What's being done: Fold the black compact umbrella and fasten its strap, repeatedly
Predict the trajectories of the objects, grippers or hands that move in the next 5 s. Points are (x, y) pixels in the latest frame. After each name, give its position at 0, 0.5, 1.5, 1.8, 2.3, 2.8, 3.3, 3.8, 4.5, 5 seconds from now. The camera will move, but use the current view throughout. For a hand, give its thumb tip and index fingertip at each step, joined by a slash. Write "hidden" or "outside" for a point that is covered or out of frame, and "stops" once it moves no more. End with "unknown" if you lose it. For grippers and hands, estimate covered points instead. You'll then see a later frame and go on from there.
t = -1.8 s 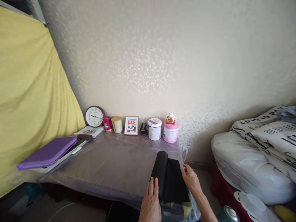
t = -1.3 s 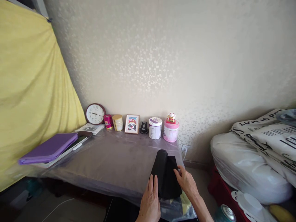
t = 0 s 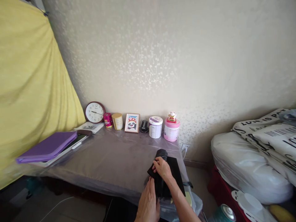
left hand: (154, 201)/(153, 180) (160, 198)/(160, 178) (154, 202)/(157, 176) (154, 200)/(157, 176) (154, 200)/(157, 176) (155, 200)/(157, 177) (154, 199)/(154, 179) (153, 200)/(155, 178) (154, 198)/(151, 179) (154, 196)/(151, 178)
right hand: (155, 161)/(154, 161) (155, 166)/(151, 166) (162, 149)/(160, 148) (180, 158)/(178, 159) (173, 168)/(173, 167) (161, 160)/(161, 157) (155, 162)/(154, 160) (154, 168)/(150, 170) (158, 153)/(154, 153) (178, 164)/(175, 167)

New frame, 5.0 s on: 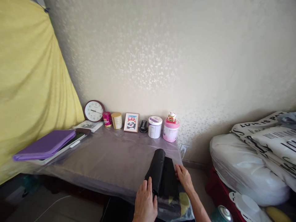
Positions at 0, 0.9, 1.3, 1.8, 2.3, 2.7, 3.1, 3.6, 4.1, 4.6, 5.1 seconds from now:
black compact umbrella: (159, 173) (155, 170) (154, 171) (153, 171) (154, 171) (153, 171) (153, 171) (153, 170) (152, 170) stops
left hand: (152, 196)/(150, 178) (150, 190)/(144, 176) (151, 193)/(145, 177) (150, 194)/(144, 177) (151, 193)/(148, 175) (151, 193)/(146, 175) (151, 192)/(146, 174) (150, 191)/(145, 175) (148, 187)/(143, 173) (149, 189)/(143, 174) (148, 190)/(142, 177)
right hand: (177, 165)/(174, 167) (162, 159)/(161, 158) (154, 159)/(155, 156) (150, 162)/(147, 165) (152, 169)/(148, 168) (151, 163)/(147, 162) (152, 152)/(149, 153) (173, 161)/(170, 162) (165, 166)/(165, 165) (152, 158)/(153, 154) (147, 161)/(146, 159)

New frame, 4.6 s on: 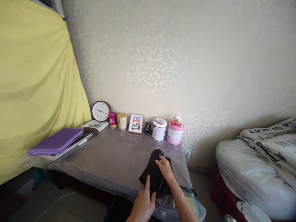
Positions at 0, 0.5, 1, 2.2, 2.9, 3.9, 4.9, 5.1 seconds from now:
right hand: (157, 160)/(158, 157) (152, 163)/(150, 161) (150, 169)/(147, 169) (169, 153)/(167, 152) (171, 163)/(168, 163) (154, 162)/(155, 157) (150, 165)/(148, 160) (150, 166)/(147, 162)

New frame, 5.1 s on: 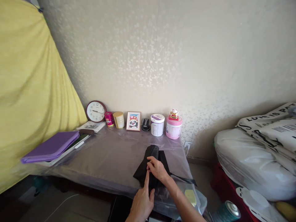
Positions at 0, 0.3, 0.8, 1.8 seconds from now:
right hand: (149, 163)/(146, 159) (151, 168)/(146, 166) (150, 149)/(147, 148) (162, 156)/(158, 154)

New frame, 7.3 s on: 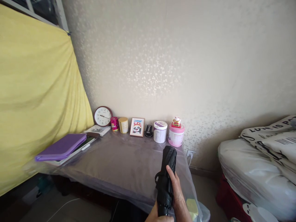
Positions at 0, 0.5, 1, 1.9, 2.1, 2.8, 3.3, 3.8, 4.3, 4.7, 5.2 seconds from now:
black compact umbrella: (166, 179) (167, 182) (165, 181) (165, 181) (164, 181) (164, 176) (160, 178) (160, 178) stops
left hand: (172, 218)/(170, 199) (169, 221)/(160, 191) (163, 221)/(151, 192) (168, 217)/(158, 187) (164, 218)/(154, 187) (160, 200)/(154, 174) (154, 199)/(155, 176) (154, 198)/(157, 177) (154, 200)/(158, 182) (154, 201)/(154, 180) (147, 208)/(150, 182)
right hand: (169, 167)/(165, 168) (168, 167)/(164, 170) (164, 169)/(166, 168) (167, 168)/(163, 169) (164, 170)/(163, 170) (163, 170)/(166, 167) (162, 174)/(160, 168) (164, 178)/(163, 177) (160, 175)/(159, 176) (158, 174)/(157, 175) (167, 169)/(165, 169)

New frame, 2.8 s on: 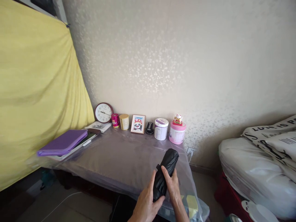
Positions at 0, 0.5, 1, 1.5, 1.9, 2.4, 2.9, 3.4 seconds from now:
black compact umbrella: (165, 173) (161, 175) (160, 175) (160, 175) (160, 175) stops
left hand: (161, 197)/(155, 172) (154, 195)/(156, 174) (154, 195)/(158, 175) (154, 196)/(158, 179) (154, 197)/(155, 177) (148, 204)/(151, 179) (147, 204)/(151, 178) (146, 201)/(152, 178)
right hand: (164, 168)/(167, 165) (163, 171)/(161, 166) (165, 175)/(164, 174) (161, 172)/(160, 173) (159, 172)/(158, 172) (168, 167)/(166, 167) (160, 173)/(155, 167) (177, 175)/(174, 172)

